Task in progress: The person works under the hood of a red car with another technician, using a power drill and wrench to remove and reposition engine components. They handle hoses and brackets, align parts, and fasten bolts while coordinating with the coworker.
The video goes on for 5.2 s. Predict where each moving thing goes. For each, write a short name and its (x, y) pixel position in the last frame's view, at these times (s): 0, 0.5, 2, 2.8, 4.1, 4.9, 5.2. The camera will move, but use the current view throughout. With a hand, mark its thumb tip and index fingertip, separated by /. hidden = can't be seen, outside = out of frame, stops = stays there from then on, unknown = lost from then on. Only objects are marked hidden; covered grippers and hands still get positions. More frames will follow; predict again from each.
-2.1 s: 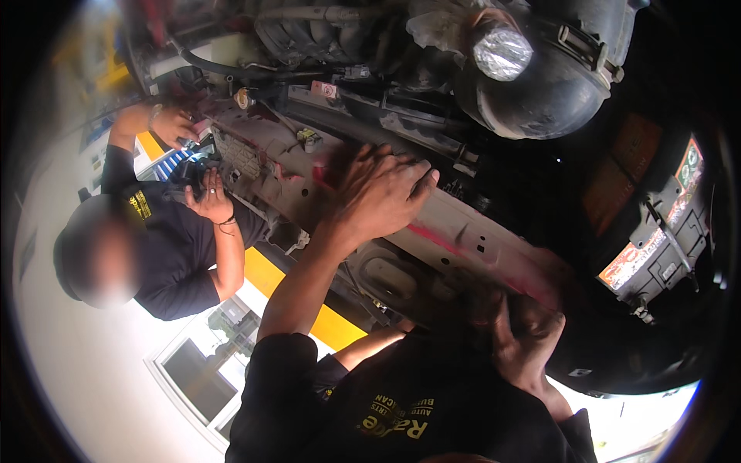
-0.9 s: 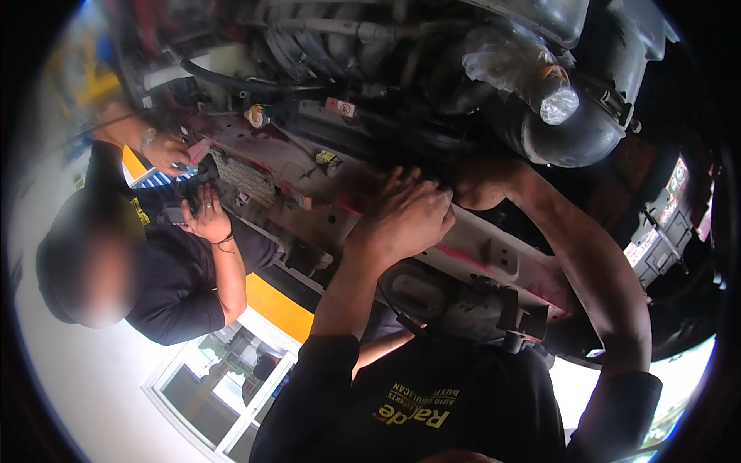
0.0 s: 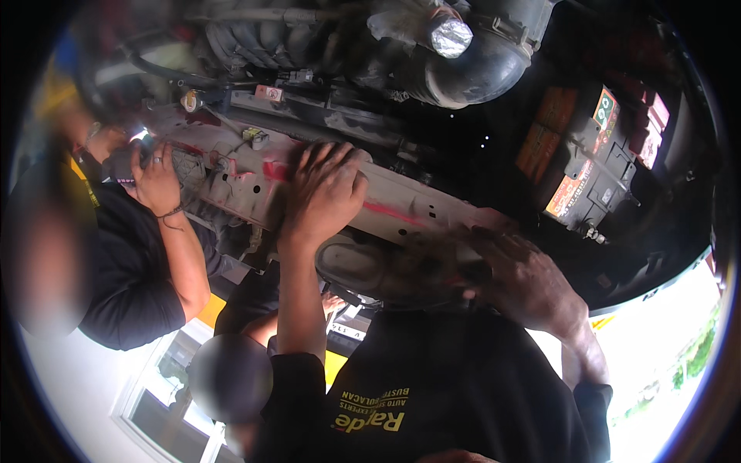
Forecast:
left hand: (355, 173)/(357, 152) (317, 236)/(317, 217) (415, 229)/(393, 216) (413, 231)/(399, 227) (332, 237)/(322, 243) (330, 234)/(317, 243) (335, 229)/(319, 237)
right hand: (472, 293)/(474, 233) (478, 290)/(472, 240) (457, 306)/(451, 265) (438, 261)/(462, 238) (444, 242)/(487, 231) (434, 225)/(470, 193) (435, 223)/(467, 192)

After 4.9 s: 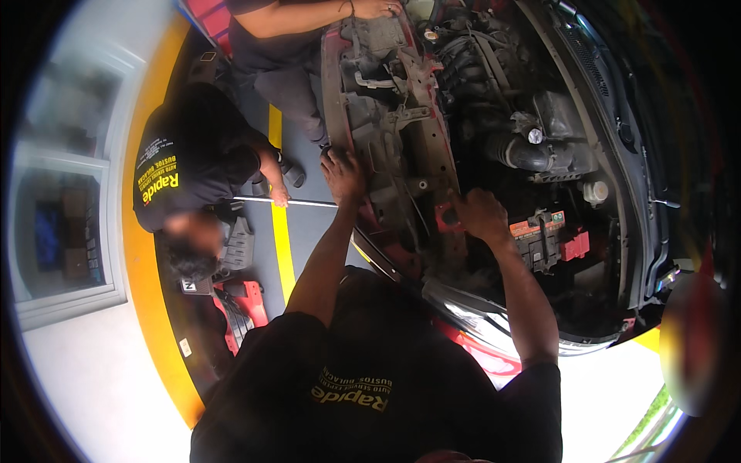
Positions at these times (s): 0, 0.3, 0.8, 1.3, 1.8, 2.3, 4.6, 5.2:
left hand: (352, 154)/(329, 151) (352, 158)/(334, 150) (352, 151)/(329, 148) (356, 156)/(334, 145) (343, 151)/(327, 148) (359, 158)/(340, 160) (396, 249)/(410, 234) (374, 209)/(386, 203)
right hand: (450, 191)/(468, 204) (450, 191)/(467, 204) (450, 189)/(467, 199) (449, 188)/(465, 195) (453, 187)/(469, 196) (455, 180)/(471, 186) (445, 185)/(452, 196) (457, 206)/(461, 198)

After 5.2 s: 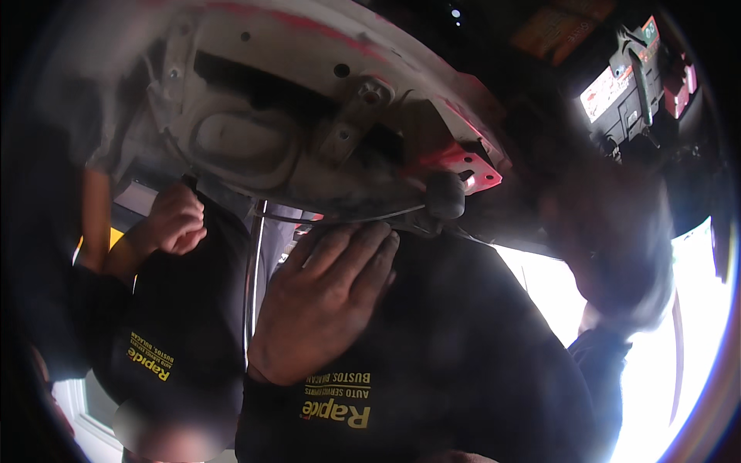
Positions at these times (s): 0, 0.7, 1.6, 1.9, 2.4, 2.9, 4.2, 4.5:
left hand: (390, 278)/(396, 247) (458, 237)/(486, 200) (487, 237)/(487, 197) (484, 235)/(483, 195) (486, 237)/(492, 199) (493, 257)/(511, 220) (526, 264)/(522, 224) (524, 212)/(504, 175)
right hand: (523, 197)/(525, 162) (510, 231)/(507, 223) (539, 185)/(537, 149) (491, 182)/(483, 125) (520, 189)/(522, 158) (567, 216)/(583, 174) (570, 226)/(586, 169) (546, 190)/(544, 131)

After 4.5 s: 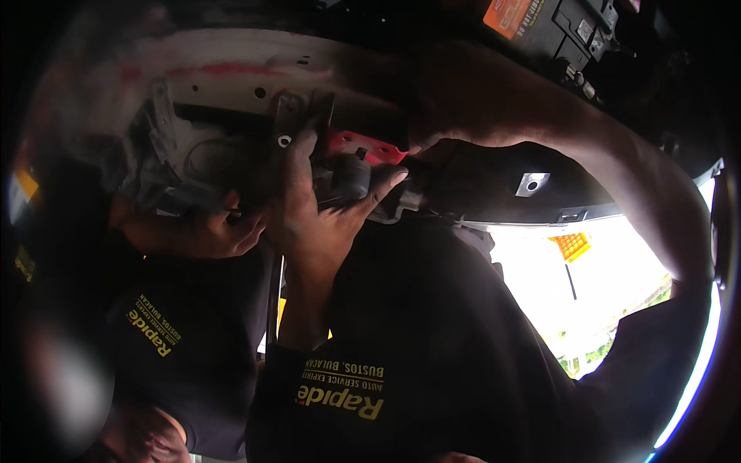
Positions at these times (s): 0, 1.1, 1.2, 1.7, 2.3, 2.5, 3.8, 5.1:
left hand: (386, 172)/(320, 136) (225, 153)/(184, 94) (153, 133)/(141, 72) unknown
right hand: (421, 143)/(386, 83) outside outside outside outside unknown

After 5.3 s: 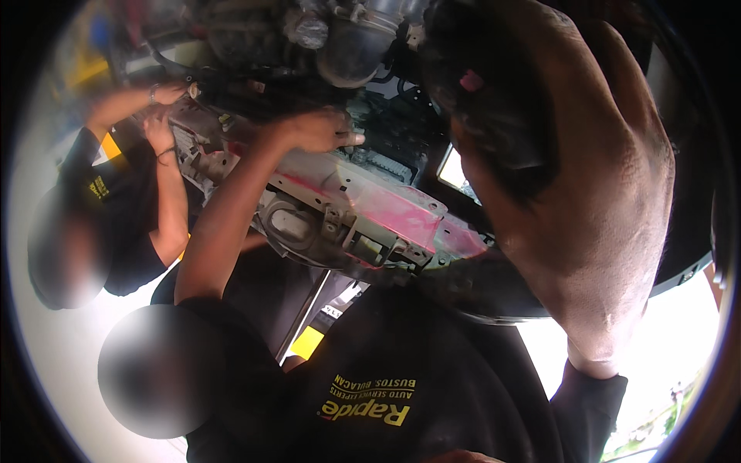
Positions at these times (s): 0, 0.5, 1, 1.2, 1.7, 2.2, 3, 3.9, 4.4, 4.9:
black handheld flashlight: (498, 98) (500, 108) (492, 125) (488, 136) (494, 129) (537, 160) (542, 159) (534, 139) (517, 146) (443, 137)
left hand: (360, 136)/(341, 132) (347, 135)/(322, 141) (332, 136)/(308, 136) (303, 127)/(282, 126) (343, 140)/(309, 148) (354, 158)/(354, 149) (370, 157)/(341, 160) (369, 157)/(364, 155) (379, 137)/(366, 140) (309, 197)/(300, 178)
right hand: (495, 134)/(494, 14) (493, 125)/(490, 8) (500, 142)/(499, 23) (502, 151)/(489, 34) (499, 140)/(488, 19) (522, 141)/(511, 25) (532, 156)/(514, 36) (522, 136)/(511, 28) (488, 159)/(498, 59) (416, 178)/(389, 79)

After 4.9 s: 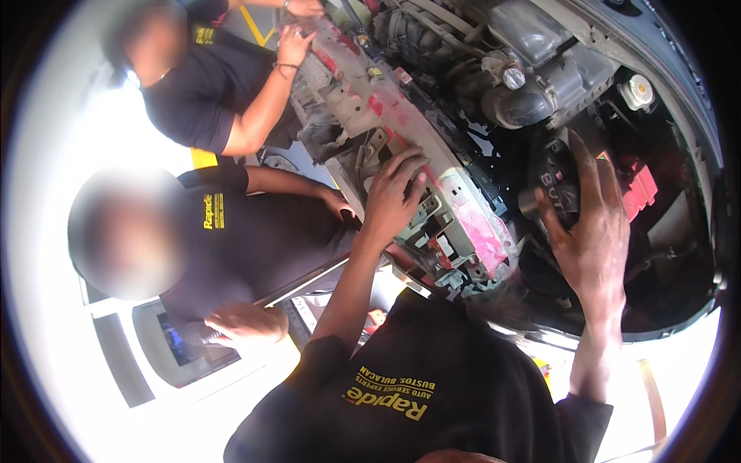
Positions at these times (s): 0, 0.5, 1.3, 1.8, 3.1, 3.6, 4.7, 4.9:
black handheld flashlight: (557, 185) (531, 171) (639, 175) (704, 196) (686, 225) stops
dusty red metal radiator support crossmember: (391, 118) (391, 118) (391, 118) (391, 118) (408, 122) (415, 129) (369, 105) (369, 112)
left hand: (424, 178)/(425, 160) (428, 201)/(420, 192) (437, 210)/(425, 178) (442, 211)/(426, 179) (443, 220)/(436, 199) (459, 282)/(460, 258) (407, 190)/(418, 178) (407, 197)/(413, 189)
right hand: (548, 194)/(574, 133) (514, 184)/(546, 126) (624, 183)/(663, 155) (709, 189)/(710, 198) (457, 249)/(481, 198) (462, 237)/(469, 209) (427, 260)/(429, 207) (418, 263)/(422, 215)

